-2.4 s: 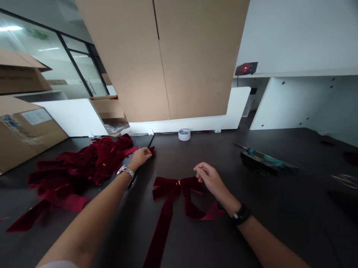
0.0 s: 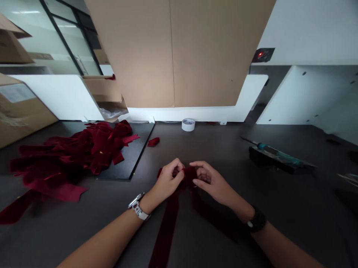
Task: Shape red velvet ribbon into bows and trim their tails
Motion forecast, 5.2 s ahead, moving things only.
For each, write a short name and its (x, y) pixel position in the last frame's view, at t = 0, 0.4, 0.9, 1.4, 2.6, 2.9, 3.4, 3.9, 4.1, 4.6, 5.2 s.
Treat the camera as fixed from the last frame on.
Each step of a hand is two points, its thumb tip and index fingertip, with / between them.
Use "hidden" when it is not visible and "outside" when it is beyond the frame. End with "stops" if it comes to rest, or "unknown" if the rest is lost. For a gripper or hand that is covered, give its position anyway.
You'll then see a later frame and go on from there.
short red velvet strip: (189, 172) (190, 174) (190, 176) (190, 182) (191, 173) stops
left hand: (183, 170)/(182, 174) (185, 176)/(179, 177) (188, 171)/(187, 176) (188, 177)/(183, 178) (189, 175)/(184, 175) (189, 175)/(185, 174) (189, 172)/(186, 171) (189, 174)/(189, 174) (188, 172)/(187, 173) (188, 172)/(186, 173) (189, 173)/(189, 172)
right hand: (192, 180)/(189, 167) (200, 171)/(194, 168) (198, 171)/(202, 171) (191, 187)/(185, 178) (195, 175)/(199, 180) (193, 178)/(193, 177) (195, 175)/(192, 174) stops

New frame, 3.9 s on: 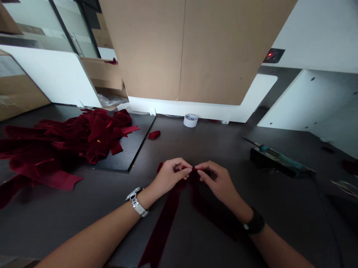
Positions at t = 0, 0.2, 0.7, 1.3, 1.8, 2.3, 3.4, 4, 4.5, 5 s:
left hand: (193, 170)/(192, 170) (192, 168)/(189, 169) (191, 168)/(188, 169) (192, 169)/(191, 168) (192, 170)/(192, 172) (193, 172)/(192, 174) (195, 173)/(191, 179) (195, 170)/(186, 180) (195, 171)/(183, 186) (195, 171)/(194, 185)
right hand: (198, 170)/(195, 170) (198, 171)/(195, 170) (199, 170)/(196, 170) (199, 171)/(196, 171) (197, 172)/(195, 171) (196, 172)/(195, 177) (197, 172)/(197, 177) (198, 170)/(198, 175) (198, 171)/(198, 175) (194, 176)/(195, 170)

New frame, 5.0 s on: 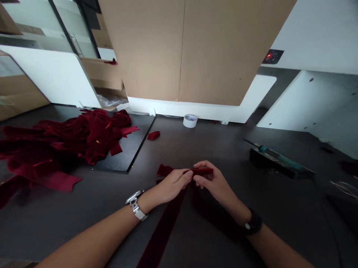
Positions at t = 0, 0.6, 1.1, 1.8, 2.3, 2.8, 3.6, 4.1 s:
red velvet bow with gold tie: (189, 184) (189, 184) (189, 184) (185, 174) (190, 177) (191, 179) (194, 178) (205, 187)
short red velvet strip: (200, 171) (201, 171) (204, 167) (210, 160) (198, 170) (197, 172) stops
left hand: (195, 172)/(193, 186) (195, 171)/(197, 185) (194, 173)/(195, 182) (178, 180)/(178, 174) (184, 184)/(190, 178) (194, 187)/(191, 175) (190, 184)/(191, 173) (194, 186)/(198, 181)
right hand: (193, 177)/(195, 171) (211, 165)/(196, 173) (198, 171)/(198, 174) (207, 163)/(205, 166) (195, 178)/(194, 179) (194, 179)/(194, 181) (195, 175)/(200, 178) (198, 178)/(197, 175)

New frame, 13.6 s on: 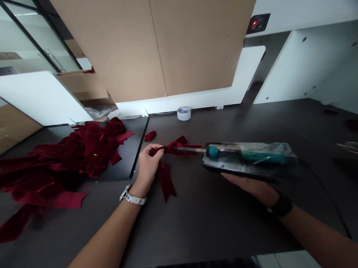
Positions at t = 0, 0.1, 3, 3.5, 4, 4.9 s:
teal heat cutter on black base: hidden (254, 152) hidden hidden (271, 135) (271, 135)
red velvet bow with gold tie: hidden hidden hidden hidden (96, 158) (184, 153)
left hand: (163, 150)/(162, 149) (161, 149)/(160, 147) outside (106, 157)/(108, 153) (100, 159)/(94, 151) (170, 166)/(175, 163)

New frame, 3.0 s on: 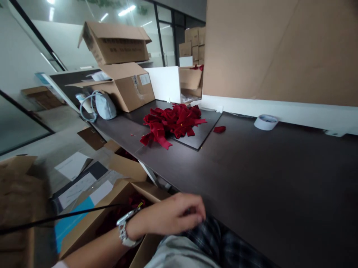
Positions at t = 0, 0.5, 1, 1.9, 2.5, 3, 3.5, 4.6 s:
short red velvet strip: (219, 130) (219, 130) (219, 130) (219, 130) (219, 127) (235, 136) (256, 165) (261, 171)
red velvet bow with gold tie: hidden hidden (184, 124) (267, 149) (257, 182) stops
left hand: (201, 223)/(202, 227) (190, 127)/(192, 124) (185, 126)/(183, 120) (257, 149)/(262, 150) (220, 133)/(221, 129) (238, 132)/(234, 136) (257, 156)/(251, 161) (259, 161)/(249, 166)

